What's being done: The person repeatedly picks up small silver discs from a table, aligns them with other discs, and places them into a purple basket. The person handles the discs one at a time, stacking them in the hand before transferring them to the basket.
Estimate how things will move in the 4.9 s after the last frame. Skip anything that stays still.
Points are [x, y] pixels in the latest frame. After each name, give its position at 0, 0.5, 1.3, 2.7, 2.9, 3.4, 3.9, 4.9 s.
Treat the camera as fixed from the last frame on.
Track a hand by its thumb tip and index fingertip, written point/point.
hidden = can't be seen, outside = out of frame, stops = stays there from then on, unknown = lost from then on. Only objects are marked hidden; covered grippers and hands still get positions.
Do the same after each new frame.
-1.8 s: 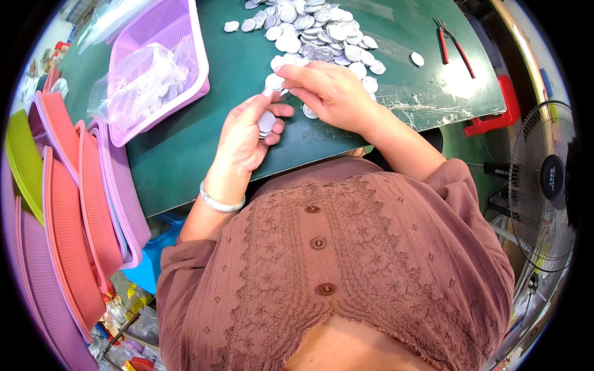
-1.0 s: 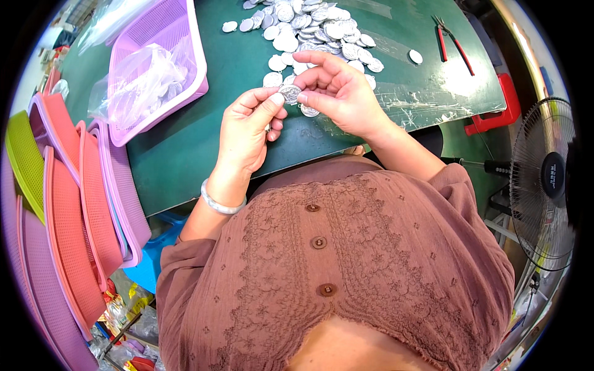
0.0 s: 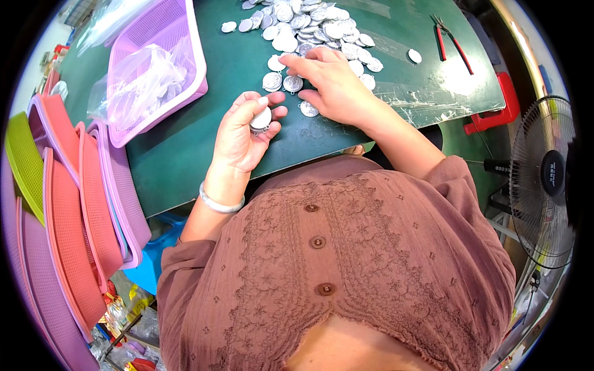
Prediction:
stack of silver discs: [259, 125] [264, 124] [274, 121] [272, 123] [270, 121] [270, 119] [271, 119] hidden
silver disc: [292, 83] [288, 87] [287, 97] hidden hidden hidden hidden hidden
silver disc: hidden [290, 102] hidden [287, 89] [287, 91] [288, 90] [277, 101] hidden
left hand: [262, 99]/[263, 93] [270, 96]/[272, 93] [270, 91]/[285, 96] [276, 99]/[275, 95] [274, 97]/[275, 95] [273, 93]/[277, 92] [263, 88]/[285, 84] [133, 79]/[135, 71]
right hand: [306, 87]/[286, 60] [298, 79]/[289, 50] [295, 95]/[285, 58] [298, 84]/[290, 64] [300, 84]/[289, 67] [302, 90]/[295, 63] [300, 102]/[292, 64] [335, 88]/[326, 65]

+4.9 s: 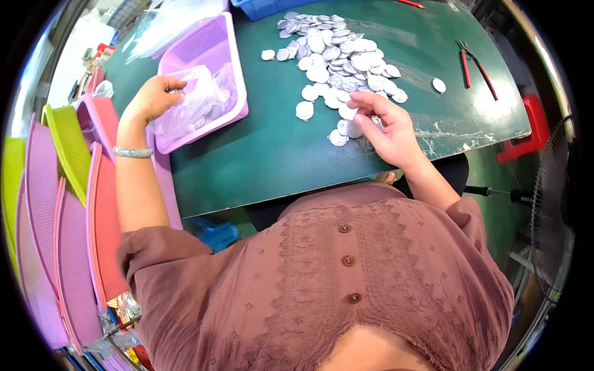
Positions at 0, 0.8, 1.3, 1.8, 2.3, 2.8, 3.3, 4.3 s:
silver disc: [304, 110] [309, 112] [330, 116] [322, 114] [311, 125] [304, 144] hidden hidden
silver disc: [339, 137] [339, 137] [339, 137] [339, 137] [339, 137] [339, 137] [326, 129] [323, 126]
stack of silver discs: hidden hidden hidden hidden hidden hidden [310, 151] [310, 135]
left hand: [182, 93]/[184, 87] [308, 120]/[302, 104] [321, 123]/[320, 98] [311, 119]/[321, 107] [289, 113]/[315, 108] [306, 129]/[313, 119] [315, 133]/[320, 129] [319, 132]/[324, 113]
right hand: [361, 119]/[353, 97] [350, 124]/[342, 104] [339, 117]/[333, 93] [334, 121]/[333, 90] [352, 138]/[336, 106] [349, 141]/[330, 112] [333, 136]/[322, 98] [336, 133]/[335, 93]

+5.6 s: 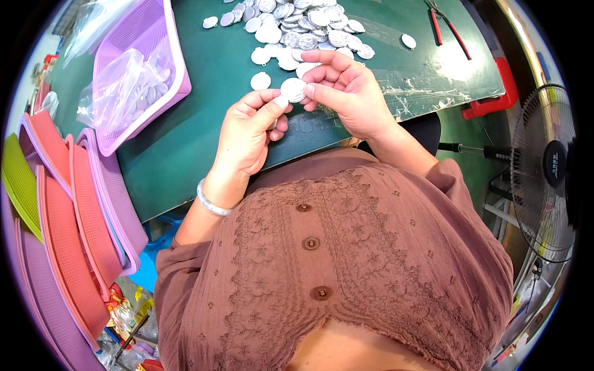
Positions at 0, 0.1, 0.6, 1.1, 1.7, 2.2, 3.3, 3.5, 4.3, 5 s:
silver disc: [293, 90] [292, 90] [291, 92] [289, 92] [287, 91] [276, 99] hidden hidden hidden hidden
silver disc: [321, 90] [321, 90] [321, 90] [321, 90] [321, 90] [321, 90] [291, 94] [291, 94] [290, 100] [262, 114]
stack of silver discs: [273, 123] [272, 124] [260, 108] [259, 108] [269, 119] [259, 108] [271, 127] [271, 127] [264, 118] [259, 121]
left hand: [282, 99]/[284, 95] [279, 98]/[282, 94] [279, 100]/[281, 90] [278, 100]/[279, 91] [278, 100]/[279, 86] [278, 104]/[276, 81] [281, 102]/[283, 100] [280, 101]/[282, 99] [278, 104]/[278, 88] [264, 97]/[268, 90]
right hand: [310, 86]/[304, 60] [310, 87]/[302, 62] [308, 83]/[296, 66] [309, 81]/[296, 67] [306, 88]/[297, 64] [321, 87]/[309, 58] [310, 87]/[299, 63] [311, 86]/[300, 61] [306, 95]/[299, 63] [313, 72]/[302, 47]

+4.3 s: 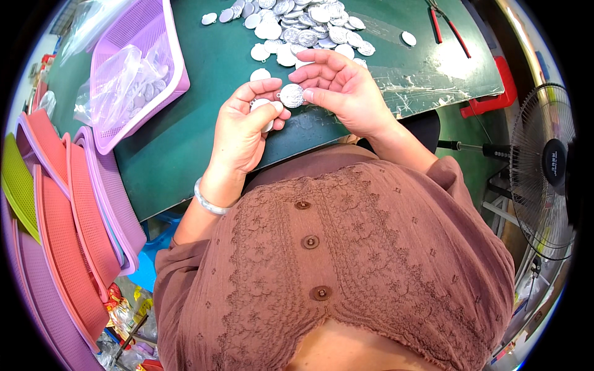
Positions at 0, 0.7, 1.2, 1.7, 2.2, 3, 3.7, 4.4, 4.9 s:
silver disc: [291, 96] [262, 110] hidden hidden hidden hidden hidden hidden hidden
silver disc: hidden hidden [291, 90] [287, 90] [288, 85] [271, 100] hidden hidden hidden
left hand: [279, 100]/[278, 84] [264, 93]/[268, 86] [275, 91]/[278, 87] [271, 92]/[274, 88] [269, 88]/[274, 83] [260, 92]/[266, 85] [266, 97]/[267, 91] [274, 92]/[279, 89] [271, 90]/[275, 93]
right hand: [307, 91]/[300, 59] [314, 69]/[303, 43] [302, 82]/[289, 61] [305, 84]/[291, 66] [301, 90]/[291, 67] [317, 75]/[307, 45] [311, 83]/[294, 55] [292, 93]/[275, 54] [305, 81]/[290, 52]

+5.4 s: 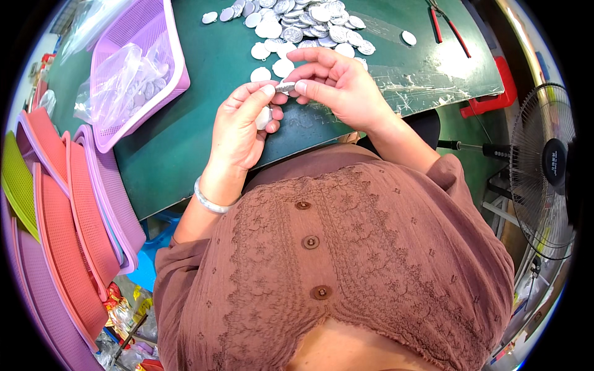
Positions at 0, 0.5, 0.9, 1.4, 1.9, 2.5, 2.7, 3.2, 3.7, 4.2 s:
silver disc: [286, 87] [281, 93] [257, 103] hidden hidden hidden hidden hidden hidden hidden
stack of silver discs: [263, 118] [262, 120] [249, 118] [256, 121] [266, 123] [267, 123] [267, 123] [265, 117] stops
left hand: [267, 89]/[273, 84] [267, 94]/[272, 80] [247, 89]/[252, 88] [259, 91]/[262, 87] [275, 94]/[276, 93] [271, 92]/[285, 98] [271, 93]/[280, 96] [270, 90]/[275, 87] [264, 87]/[276, 84] [262, 90]/[273, 76]
right hand: [301, 86]/[290, 56] [307, 87]/[297, 43] [297, 86]/[281, 55] [299, 78]/[291, 54] [297, 79]/[284, 55] [304, 74]/[291, 45] [304, 79]/[291, 48] [298, 90]/[286, 81] [296, 90]/[287, 73] [294, 101]/[286, 56]

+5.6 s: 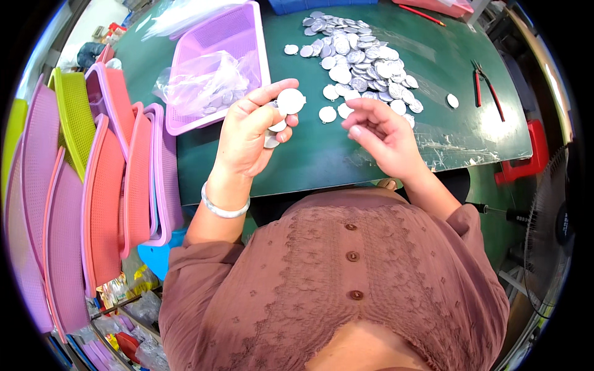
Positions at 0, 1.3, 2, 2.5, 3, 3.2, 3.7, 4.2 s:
silver disc: [291, 101] [331, 111] [329, 112] stops
stack of silver discs: [274, 129] [310, 139] stops
left hand: [280, 115]/[295, 84] [318, 114]/[323, 111] [323, 119]/[326, 111] [325, 116]/[327, 113] [320, 116]/[326, 112] [320, 117]/[327, 111] [316, 113]/[326, 114] [316, 114]/[326, 112]
right hand: [356, 132]/[349, 106] [344, 112]/[339, 94] [340, 119]/[337, 99] [343, 122]/[340, 101] [343, 123]/[341, 100] [342, 122]/[341, 100] [342, 122]/[338, 102] [346, 118]/[335, 105]

